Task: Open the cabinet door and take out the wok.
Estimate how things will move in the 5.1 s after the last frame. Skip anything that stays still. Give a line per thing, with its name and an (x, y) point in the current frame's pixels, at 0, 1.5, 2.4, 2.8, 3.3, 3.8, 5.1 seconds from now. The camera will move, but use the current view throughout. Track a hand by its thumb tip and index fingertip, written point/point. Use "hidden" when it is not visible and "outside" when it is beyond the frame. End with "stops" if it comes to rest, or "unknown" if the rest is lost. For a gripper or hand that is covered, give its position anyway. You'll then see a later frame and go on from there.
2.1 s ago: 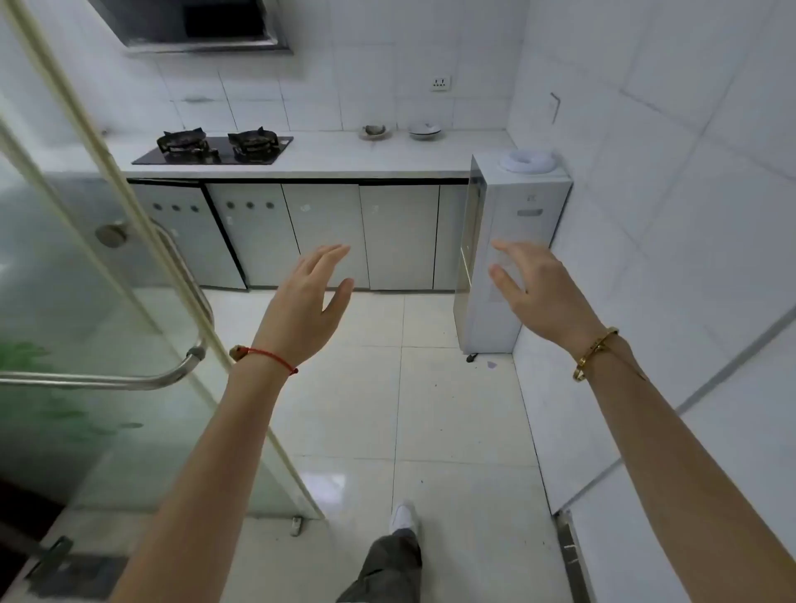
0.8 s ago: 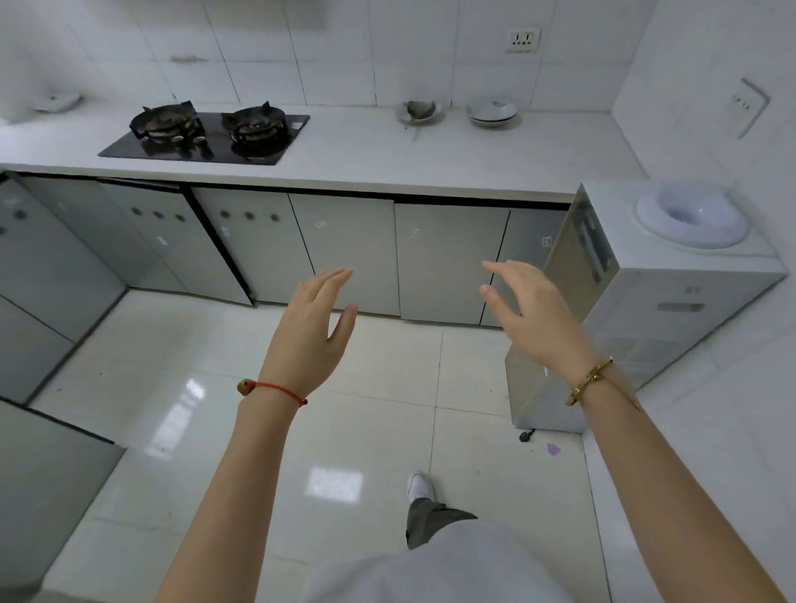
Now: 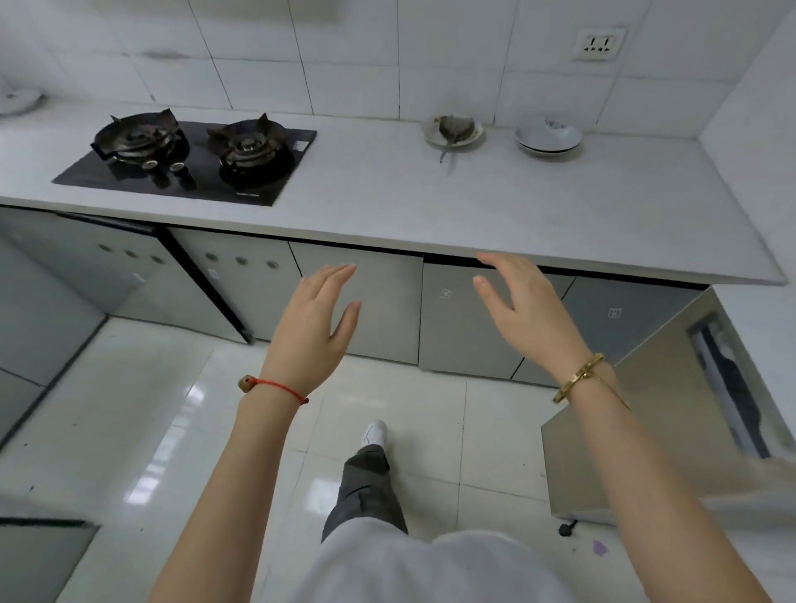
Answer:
grey cabinet door with black trim: (483, 321) (483, 321) (483, 321) (483, 321) (482, 313) (479, 325) (539, 374)
left hand: (354, 303)/(350, 268) (358, 264)/(365, 248) (399, 318)/(402, 301) (413, 300)/(414, 282) (421, 302)/(420, 281) (419, 313)/(422, 300) (499, 419)/(497, 407)
right hand: (480, 278)/(478, 257) (420, 270)/(424, 265) (426, 311)/(429, 304) (434, 268)/(432, 270) (426, 258)/(419, 261) (422, 273)/(421, 276) (513, 390)/(526, 389)

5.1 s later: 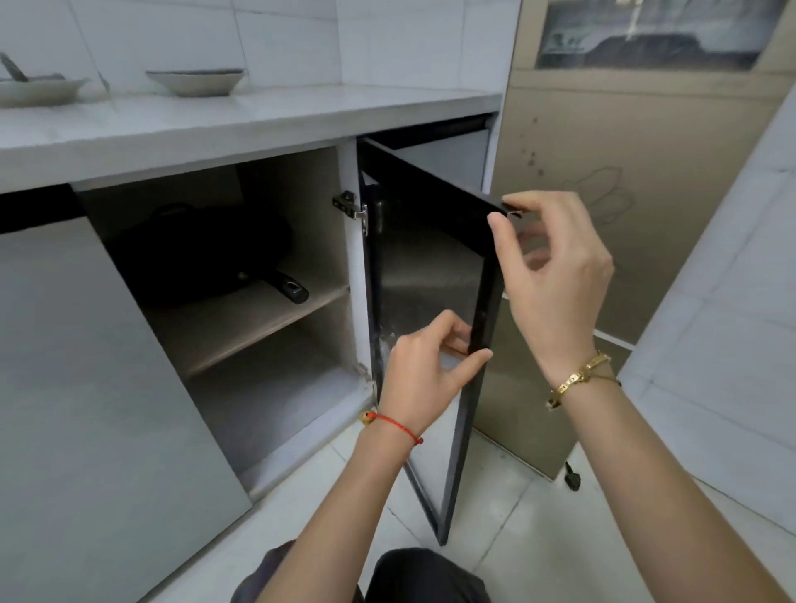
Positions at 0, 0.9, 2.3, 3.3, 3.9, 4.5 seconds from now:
grey cabinet door with black trim: (423, 326) (453, 304) (460, 312) (445, 282) stops
black wok with long handle: (199, 255) (199, 255) (199, 255) (199, 255) (188, 216) (191, 199)
left hand: (491, 351)/(468, 340) (575, 329)/(561, 276) (490, 334)/(478, 285) (256, 279)/(248, 286) (258, 271)/(268, 276) (271, 279)/(276, 284)
right hand: (506, 207)/(511, 202) (604, 193)/(609, 164) (571, 199)/(576, 160) (274, 263)/(281, 254) (261, 285)/(268, 291) (272, 292)/(272, 297)

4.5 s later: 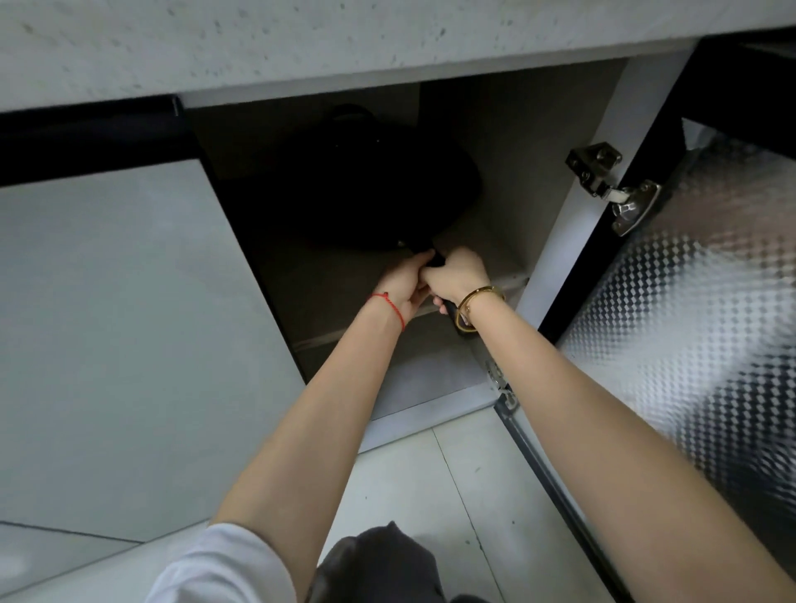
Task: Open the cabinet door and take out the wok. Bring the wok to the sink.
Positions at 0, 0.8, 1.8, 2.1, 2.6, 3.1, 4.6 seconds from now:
black wok with long handle: (373, 187) (434, 179) hidden hidden hidden hidden hidden
left hand: (431, 254)/(438, 265) (512, 407)/(535, 415) unknown
right hand: (429, 275)/(428, 284) (503, 445)/(499, 457) unknown

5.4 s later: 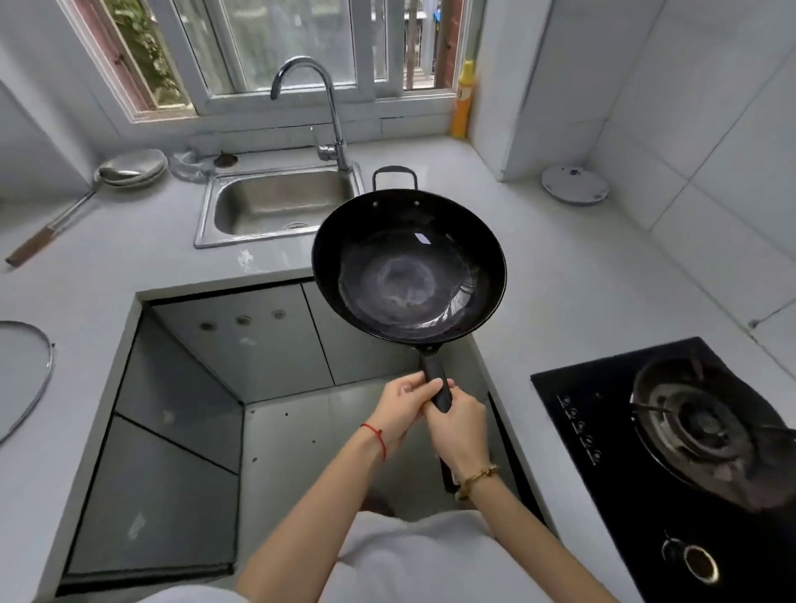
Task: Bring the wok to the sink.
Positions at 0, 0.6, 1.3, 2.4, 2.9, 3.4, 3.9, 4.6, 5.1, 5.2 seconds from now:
black wok with long handle: (409, 267) (406, 171) (417, 134) (421, 151) stops
left hand: (441, 385)/(449, 384) (425, 250)/(433, 254) (434, 197)/(440, 202) (439, 211)/(445, 216) (440, 210)/(443, 218) (415, 213)/(413, 207) (406, 228)/(405, 220) (429, 206)/(424, 208) (443, 209)/(439, 224) (444, 209)/(441, 222)
right hand: (427, 395)/(426, 400) (416, 259)/(414, 263) (426, 202)/(425, 206) (432, 218)/(436, 223) (432, 217)/(435, 224) (456, 210)/(460, 213) (464, 222)/(468, 223) (437, 208)/(447, 207) (432, 222)/(440, 221) (432, 220)/(439, 221)

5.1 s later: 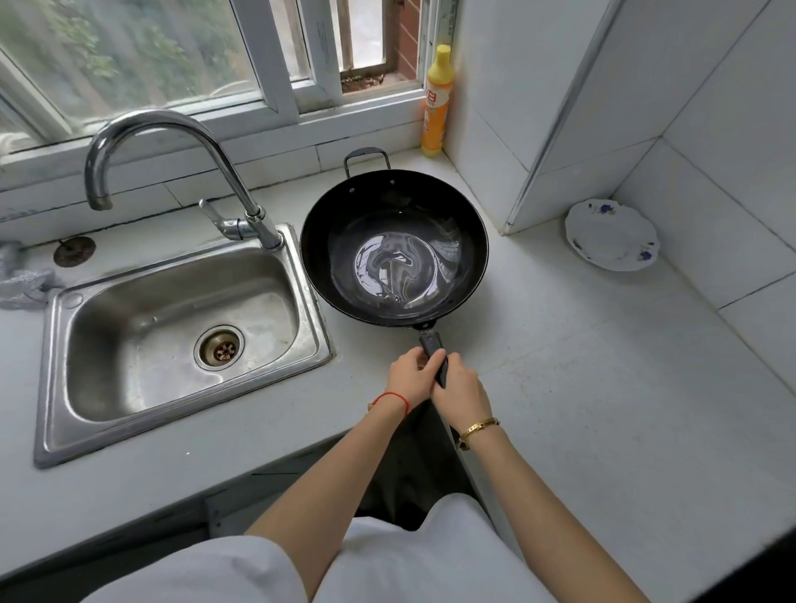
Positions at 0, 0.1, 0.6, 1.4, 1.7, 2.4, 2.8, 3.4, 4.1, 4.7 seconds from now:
black wok with long handle: (394, 249) (394, 248) (395, 250) (339, 297) (281, 322) (150, 351) (119, 329) (123, 321) (129, 325) (130, 321)
left hand: (444, 350)/(438, 365) (445, 351)/(441, 363) (436, 355)/(440, 363) (402, 425)/(405, 417) (347, 456)/(354, 444) (216, 482)/(233, 470) (181, 442)/(198, 435) (183, 431)/(198, 424) (192, 436)/(205, 436) (190, 434)/(202, 434)
right hand: (430, 376)/(441, 369) (429, 373)/(439, 370) (425, 372)/(433, 370) (390, 447)/(395, 437) (334, 481)/(340, 469) (200, 510)/(214, 499) (163, 467)/(176, 463) (167, 455)/(182, 446) (175, 451)/(197, 457) (207, 257)/(212, 235)

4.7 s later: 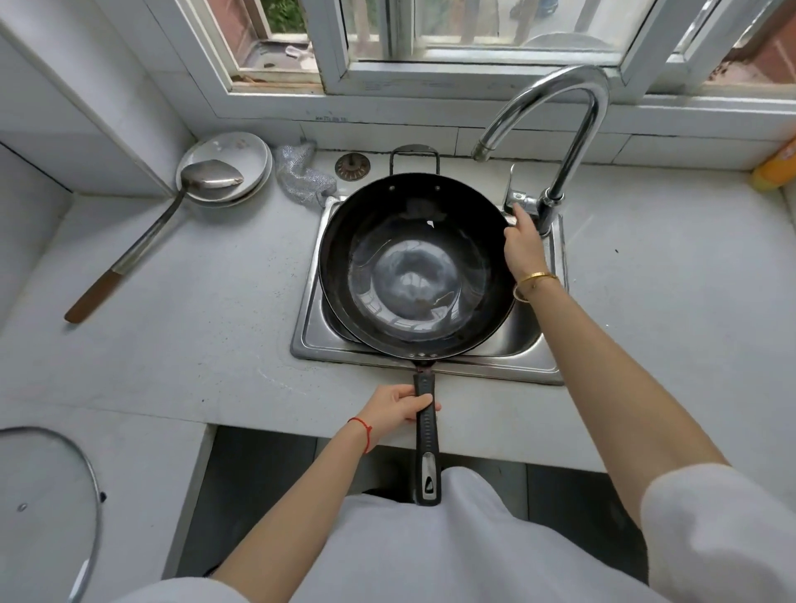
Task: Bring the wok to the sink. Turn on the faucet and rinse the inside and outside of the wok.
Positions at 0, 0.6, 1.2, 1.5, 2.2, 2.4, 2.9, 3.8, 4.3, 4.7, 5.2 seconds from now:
chrome faucet lever: (511, 189) (510, 185) (506, 183) (504, 182) (505, 188) (509, 208) stops
left hand: (431, 398)/(439, 401) (430, 397)/(436, 399) (430, 397)/(436, 399) (430, 398)/(435, 397) (429, 396)/(436, 395) (429, 397)/(437, 398) (430, 399)/(438, 403) (431, 389)/(442, 402) (436, 387)/(443, 397) (443, 392)/(450, 399) (447, 389)/(448, 404)
right hand: (509, 232)/(513, 207) (507, 207)/(513, 179) (503, 212)/(507, 182) (501, 212)/(503, 181) (510, 215)/(505, 193) (504, 256)/(491, 267) (449, 382)/(449, 390) (411, 413)/(410, 425) (419, 411)/(417, 428) (423, 418)/(423, 428) (425, 417)/(423, 434)

